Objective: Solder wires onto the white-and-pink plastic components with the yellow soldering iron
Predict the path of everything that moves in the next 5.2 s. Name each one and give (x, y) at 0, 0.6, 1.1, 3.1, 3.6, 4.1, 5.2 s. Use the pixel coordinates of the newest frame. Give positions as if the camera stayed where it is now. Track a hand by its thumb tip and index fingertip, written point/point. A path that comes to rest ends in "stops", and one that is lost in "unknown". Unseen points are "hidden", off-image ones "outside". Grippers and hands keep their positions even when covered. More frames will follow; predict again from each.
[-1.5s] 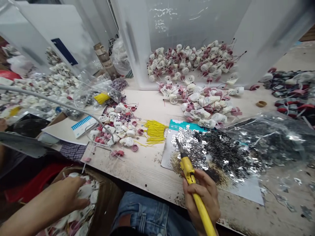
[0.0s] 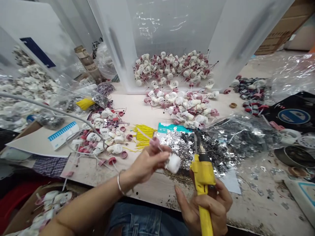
yellow soldering iron: (202, 184) (184, 183) (188, 187) hidden hidden hidden (190, 192)
white-and-pink plastic component: (172, 163) (168, 177) (171, 178) (172, 175) (172, 175) (171, 177) (167, 185)
left hand: (169, 150)/(168, 149) (153, 193)/(152, 189) (147, 186)/(147, 189) (164, 178)/(165, 184) (164, 178)/(165, 183) (169, 190)/(168, 174) (164, 168)/(163, 171)
right hand: (181, 183)/(192, 202) (176, 181)/(178, 186) (177, 191)/(179, 199) unknown

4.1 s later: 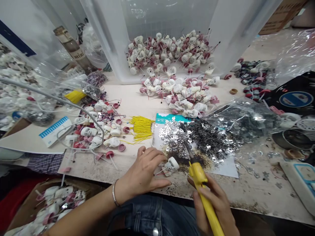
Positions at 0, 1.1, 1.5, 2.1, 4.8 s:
yellow soldering iron: hidden (190, 181) (190, 185) (198, 182) (196, 182)
white-and-pink plastic component: (171, 167) (167, 174) (167, 173) (168, 174) (162, 176)
left hand: (169, 179)/(168, 164) (163, 158)/(162, 162) (166, 154)/(164, 158) (165, 155)/(164, 159) (162, 155)/(163, 157)

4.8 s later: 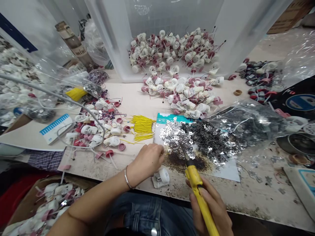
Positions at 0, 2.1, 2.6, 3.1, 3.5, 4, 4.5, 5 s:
yellow soldering iron: (196, 184) hidden hidden (189, 187) (178, 178) (177, 171) (201, 181) (210, 182)
white-and-pink plastic component: (161, 177) (166, 166) (166, 166) (165, 167) (162, 175) hidden hidden hidden
left hand: (162, 156)/(163, 157) (157, 173)/(159, 175) (157, 171)/(161, 176) (157, 171)/(161, 176) (161, 187)/(164, 166) (72, 205)/(77, 192) (177, 108)/(180, 110) (191, 114)/(195, 109)

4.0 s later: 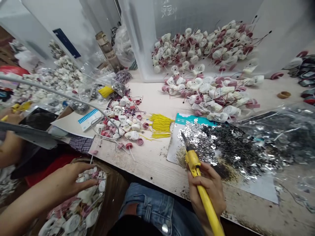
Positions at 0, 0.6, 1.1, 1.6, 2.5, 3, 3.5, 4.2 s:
yellow soldering iron: (196, 173) (224, 189) (236, 193) (236, 197) (239, 198) (242, 199) (231, 189) (202, 177)
white-and-pink plastic component: hidden hidden hidden hidden (220, 75) (208, 48) (187, 163) (186, 170)
left hand: (100, 182)/(103, 173) (201, 109)/(203, 111) (217, 117)/(222, 111) (218, 120)/(224, 110) (233, 83)/(224, 77) (224, 45)/(216, 48) (195, 175)/(183, 167) (167, 165)/(167, 167)
right hand: (189, 176)/(190, 182) (214, 195)/(216, 207) (226, 197)/(227, 210) (225, 201)/(227, 216) (226, 202)/(230, 218) (229, 205)/(234, 223) (222, 194)/(226, 210) (189, 174)/(191, 177)

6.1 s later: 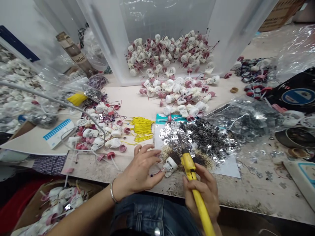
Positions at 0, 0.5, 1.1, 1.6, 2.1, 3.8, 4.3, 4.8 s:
yellow soldering iron: (191, 176) (184, 173) (187, 179) (183, 186) (183, 185) hidden (192, 190) (187, 185)
white-and-pink plastic component: (170, 167) (170, 170) (164, 170) (163, 174) (164, 175) (164, 178) stops
left hand: (163, 172)/(163, 166) (166, 156)/(167, 159) (161, 153)/(160, 157) (158, 155)/(158, 159) (159, 156)/(158, 160) (168, 156)/(168, 158) stops
right hand: (185, 179)/(184, 184) (178, 172)/(179, 177) (185, 184)/(186, 179) (191, 199)/(187, 187) (192, 199)/(184, 186) unknown

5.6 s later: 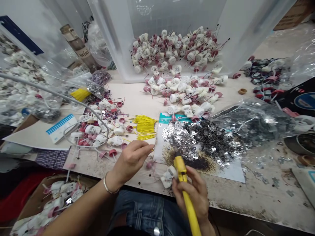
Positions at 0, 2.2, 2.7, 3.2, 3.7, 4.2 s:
yellow soldering iron: (184, 181) hidden hidden (195, 188) (179, 176) (181, 170)
white-and-pink plastic component: (169, 176) (168, 167) (169, 167) (168, 168) (162, 178) hidden
left hand: (150, 150)/(156, 148) (159, 171)/(163, 178) (160, 172)/(164, 180) (159, 172)/(163, 180) (160, 188)/(164, 165) unknown

